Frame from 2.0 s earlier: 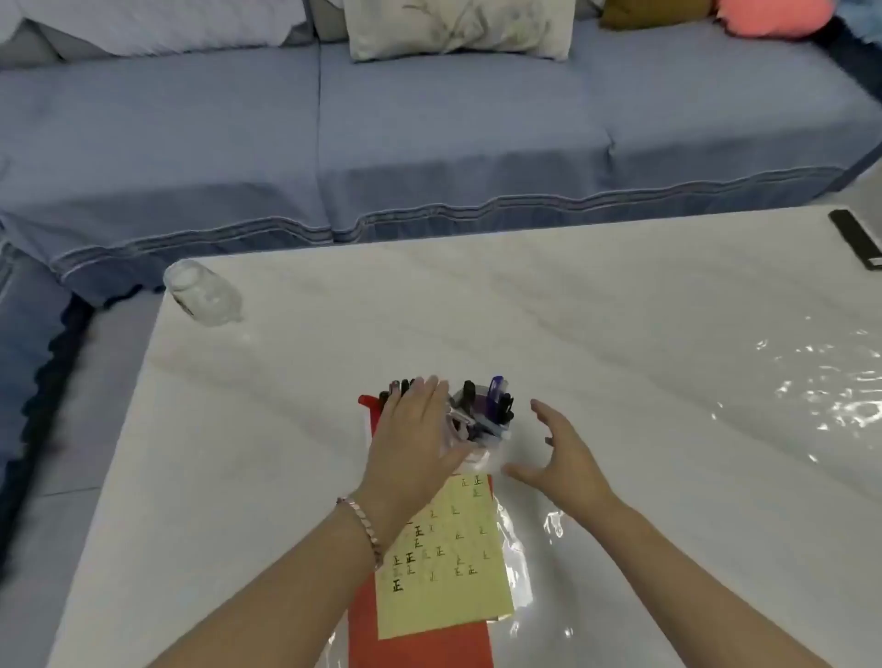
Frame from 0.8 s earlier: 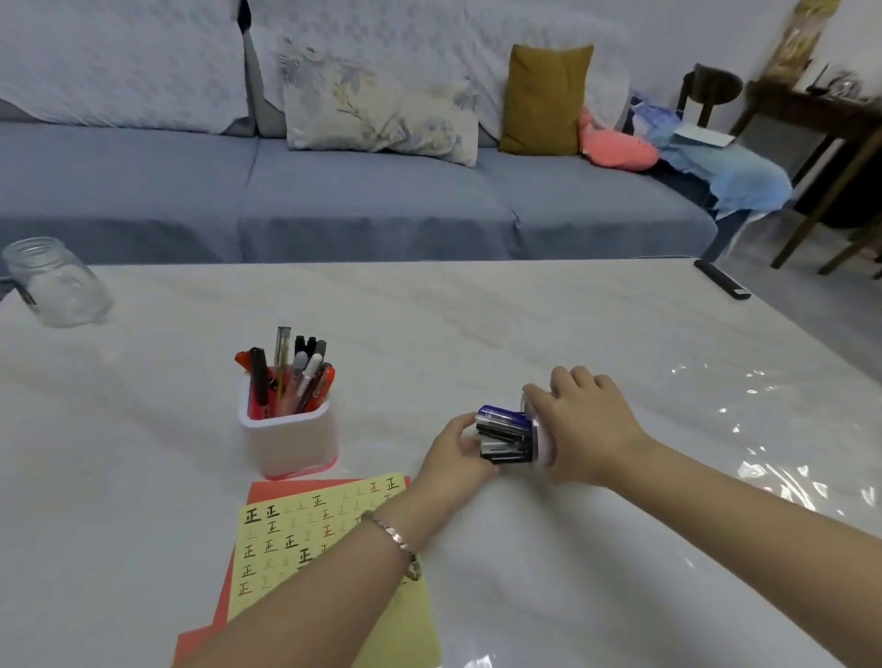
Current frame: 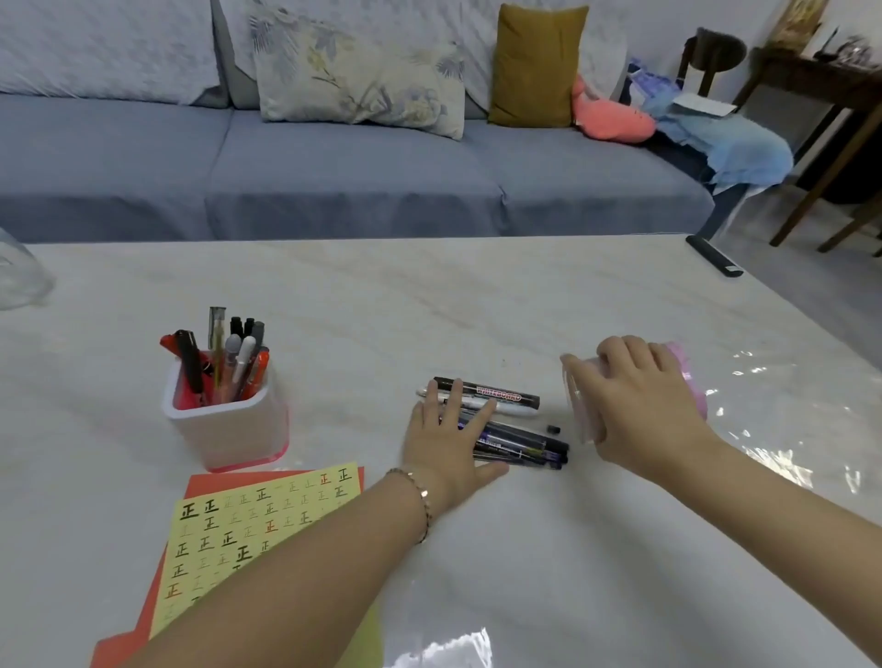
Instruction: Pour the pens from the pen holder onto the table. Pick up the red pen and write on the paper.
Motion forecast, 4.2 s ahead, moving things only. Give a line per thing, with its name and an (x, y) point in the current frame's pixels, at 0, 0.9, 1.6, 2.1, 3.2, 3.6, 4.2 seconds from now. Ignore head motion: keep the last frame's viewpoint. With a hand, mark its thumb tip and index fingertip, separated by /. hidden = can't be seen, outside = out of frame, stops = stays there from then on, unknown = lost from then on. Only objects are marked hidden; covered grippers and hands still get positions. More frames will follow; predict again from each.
round translucent pink pen holder: (637, 393) (330, 398) stops
square white and red pen holder: (229, 417) (263, 420) (349, 466) (566, 404) (564, 401) (325, 475) (224, 401)
bunch of black and blue pens: (507, 428) (483, 443) stops
bunch of red, grey and black pens: (220, 358) (244, 359) (310, 356) (511, 394) (476, 407) (494, 408) (494, 408)
red pen with clear barrel: hidden hidden (309, 374) (499, 424) hidden hidden (458, 490)
white pen: (243, 365) (241, 365) (272, 376) hidden (521, 500) stops
left hand: (508, 456)/(492, 394) (247, 410)/(162, 328) (291, 483)/(246, 312) (454, 451)/(413, 393) (488, 428)/(462, 366) (318, 566)/(289, 399) (242, 413)/(205, 353)
right hand: (629, 447)/(590, 369) (306, 414)/(359, 343) (257, 547)/(282, 350) (544, 457)/(533, 354) (553, 466)/(558, 344) (285, 583)/(308, 390) (450, 508)/(447, 491)

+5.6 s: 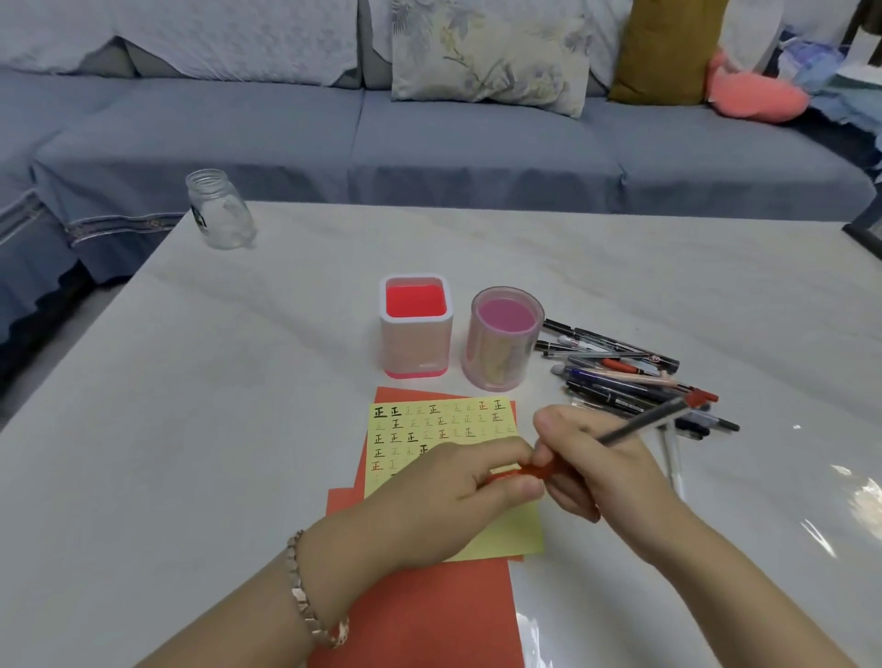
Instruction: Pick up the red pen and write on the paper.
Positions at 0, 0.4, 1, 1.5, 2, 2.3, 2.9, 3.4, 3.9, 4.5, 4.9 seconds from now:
red pen with clear barrel: (604, 441) (520, 509) (509, 485) (582, 463) (600, 453) (593, 461) stops
red and clear pen cap: (507, 477) (348, 436) (298, 436) stops
left hand: (545, 477)/(550, 459) (352, 430)/(355, 426) (435, 485)/(438, 426) (491, 510)/(481, 459) (501, 501)/(483, 448) (511, 508)/(496, 449) (514, 512)/(497, 449) stops
right hand: (534, 412)/(543, 464) (466, 539)/(468, 470) (469, 479)/(474, 438) (580, 420)/(538, 412) (522, 422)/(538, 446) (530, 447)/(545, 470) (526, 450)/(539, 472) (528, 450)/(536, 471) (527, 457)/(537, 472) stops

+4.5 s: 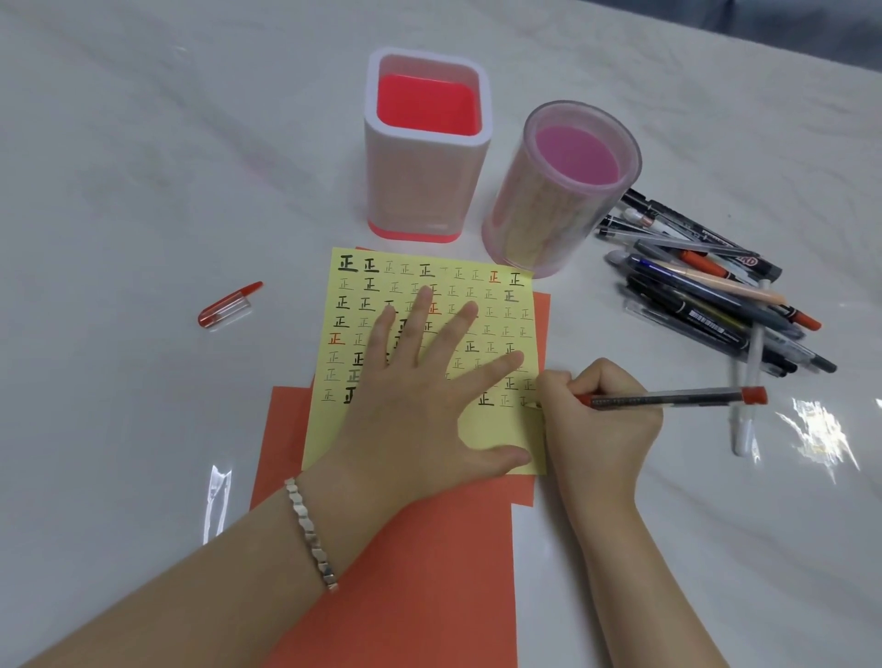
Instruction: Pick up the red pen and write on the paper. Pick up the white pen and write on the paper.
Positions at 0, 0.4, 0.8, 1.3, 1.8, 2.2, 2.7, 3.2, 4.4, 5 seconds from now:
red pen with clear barrel: (650, 399) (653, 401) (672, 389) (643, 386) (755, 439) (737, 447) (668, 375) (344, 246) (297, 271) (297, 271)
red and clear pen cap: (230, 306) (230, 306) (230, 306) (244, 303) (474, 363) (544, 416) (600, 401) (282, 270) (229, 295) (229, 295)
white pen: (748, 388) (748, 388) (748, 388) (748, 388) (748, 388) (748, 388) (748, 388) (762, 368) (663, 443) (587, 422)
white pen cap: (741, 435) (741, 435) (741, 435) (741, 435) (741, 435) (741, 435) hidden hidden (483, 433) hidden
yellow paper with written characters: (426, 359) (426, 359) (426, 359) (426, 359) (426, 359) (426, 359) (426, 359) (426, 359) (426, 359) (455, 381)
left hand: (527, 449)/(515, 355) (526, 451)/(514, 354) (521, 420)/(517, 331) (242, 304)/(238, 307) (482, 372)/(502, 356) (592, 436)/(626, 423) (583, 380)/(604, 424) (273, 277)/(284, 284) (488, 420)/(504, 424) (356, 462)/(379, 338)
right hand: (555, 378)/(569, 405) (562, 382)/(579, 405) (578, 332)/(590, 377) (512, 344)/(546, 395) (783, 337)/(616, 383) (747, 361)/(654, 436) (692, 345)/(684, 370) (739, 380)/(739, 349) (583, 393)/(551, 462) (544, 401)/(547, 402)

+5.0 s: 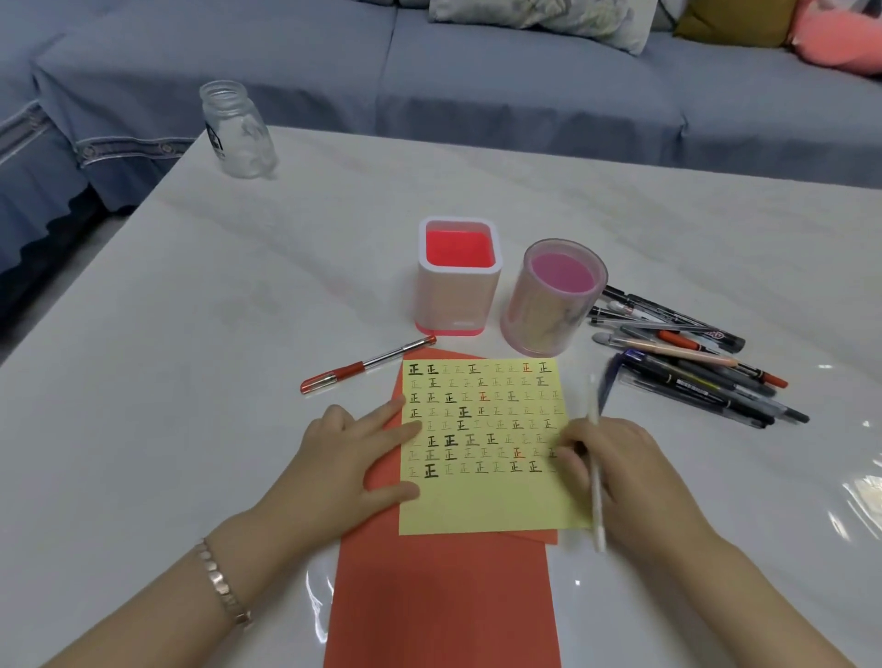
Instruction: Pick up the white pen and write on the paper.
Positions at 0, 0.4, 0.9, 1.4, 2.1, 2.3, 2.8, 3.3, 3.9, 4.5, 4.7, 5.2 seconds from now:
white pen: (595, 466) (536, 504) (541, 502) (541, 464) (491, 472) (491, 472) (493, 472) (526, 486) (536, 499) (524, 467) (487, 451) (514, 419)
white pen cap: hidden hidden hidden (326, 417) (326, 417) (326, 417) (326, 417) (326, 417) (326, 417) (325, 412) (326, 422) (376, 410)
left hand: (424, 497)/(431, 408) (426, 466)/(423, 412) (359, 438)/(364, 399) (439, 511)/(433, 439) (440, 512)/(430, 434) (440, 512)/(430, 433) (441, 512)/(429, 431) (437, 515)/(428, 429) (438, 517)/(429, 432) (335, 422)/(319, 398) (326, 416)/(325, 414) (380, 411)/(384, 409)
right hand: (559, 450)/(564, 453) (492, 517)/(491, 470) (494, 511)/(497, 479) (491, 406)/(474, 433) (445, 442)/(454, 483) (440, 442)/(453, 483) (444, 444)/(460, 492) (465, 447)/(463, 462) (485, 494)/(466, 488) (479, 455)/(474, 462) (491, 417)/(452, 430) (600, 372)/(499, 395)

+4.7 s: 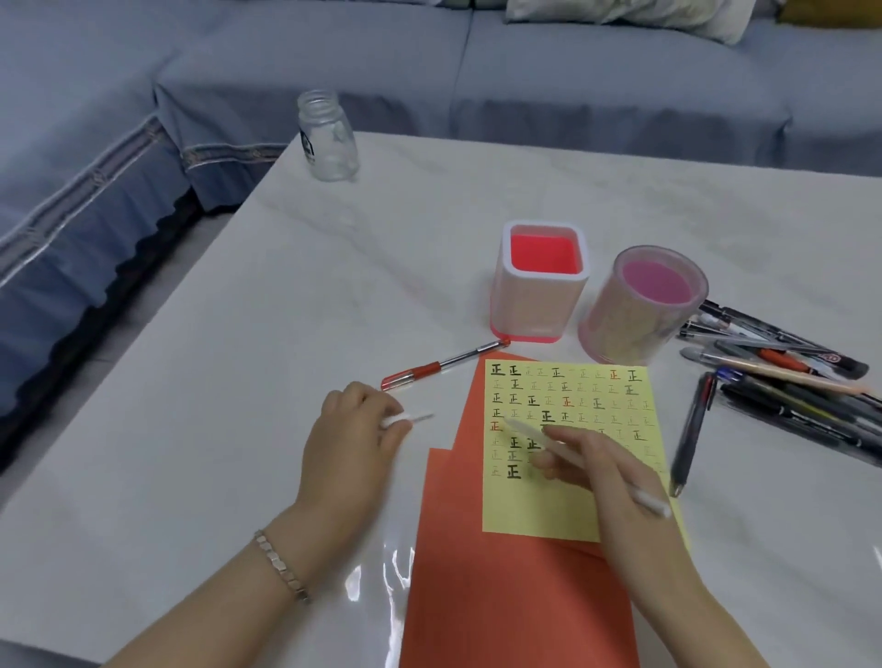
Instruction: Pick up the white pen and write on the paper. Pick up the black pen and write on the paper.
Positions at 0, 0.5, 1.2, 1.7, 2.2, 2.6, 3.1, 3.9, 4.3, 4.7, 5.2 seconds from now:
white pen: (587, 466) (631, 437) (547, 421) outside outside hidden hidden hidden hidden hidden hidden
white pen cap: (402, 419) (462, 412) (428, 416) outside outside hidden hidden hidden hidden hidden hidden
black multicolor click pen: (693, 432) (693, 432) (693, 432) hidden hidden hidden (692, 434) (681, 451) (687, 510) (681, 481) (688, 452)
left hand: (406, 413)/(405, 411) (470, 414)/(478, 412) (449, 412)/(462, 430) outside outside (12, 467)/(41, 440) (503, 430)/(512, 424) (648, 382)/(680, 381) (602, 383)/(624, 378) (509, 498)/(506, 437) (505, 514)/(504, 445)
right hand: (586, 430)/(539, 439) (736, 393)/(600, 408) (587, 358)/(533, 403) (59, 372)/(18, 420) outside (215, 513)/(213, 535) (672, 438)/(662, 436) (682, 473)/(673, 462) (687, 393)/(672, 465) (691, 383)/(646, 396) (712, 394)/(602, 426)

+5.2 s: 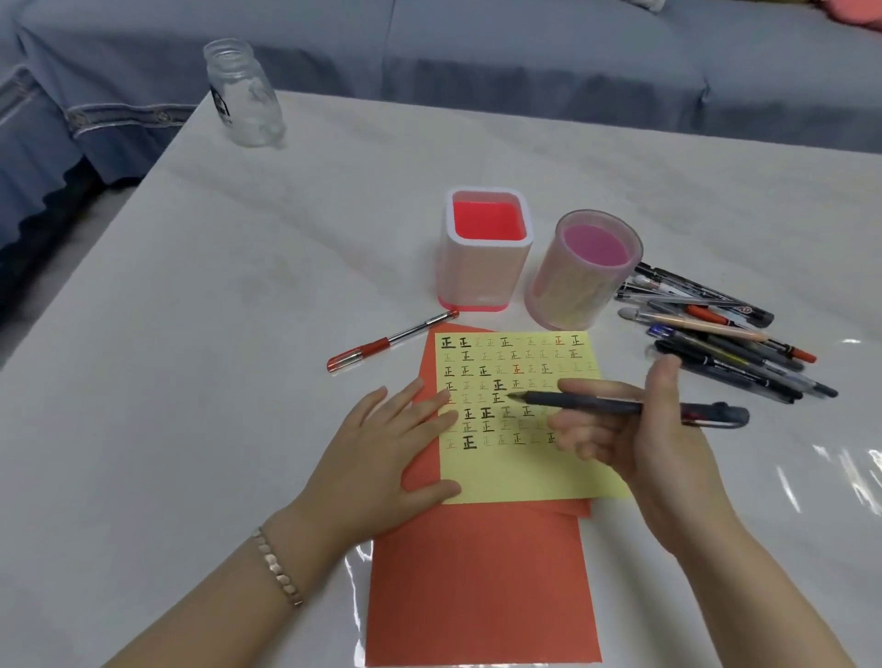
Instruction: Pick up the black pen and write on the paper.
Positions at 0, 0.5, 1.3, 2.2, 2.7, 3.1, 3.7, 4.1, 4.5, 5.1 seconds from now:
black multicolor click pen: (628, 406) (570, 456) (555, 446) (558, 445) (553, 445) (551, 446) (616, 438) (687, 421) (638, 441) (639, 451)
left hand: (463, 484)/(459, 416) (465, 487)/(453, 408) (465, 491)/(453, 405) (465, 494)/(452, 405) (465, 494)/(453, 404) (465, 492)/(453, 405) (465, 494)/(460, 405) (483, 498)/(463, 419) stops
right hand: (651, 350)/(551, 389) (470, 410)/(481, 435) (472, 427)/(486, 464) (476, 432)/(492, 466) (472, 432)/(486, 468) (470, 435)/(484, 470) (518, 401)/(535, 437) (672, 345)/(664, 378) (646, 347)/(602, 370) (643, 371)/(596, 378)

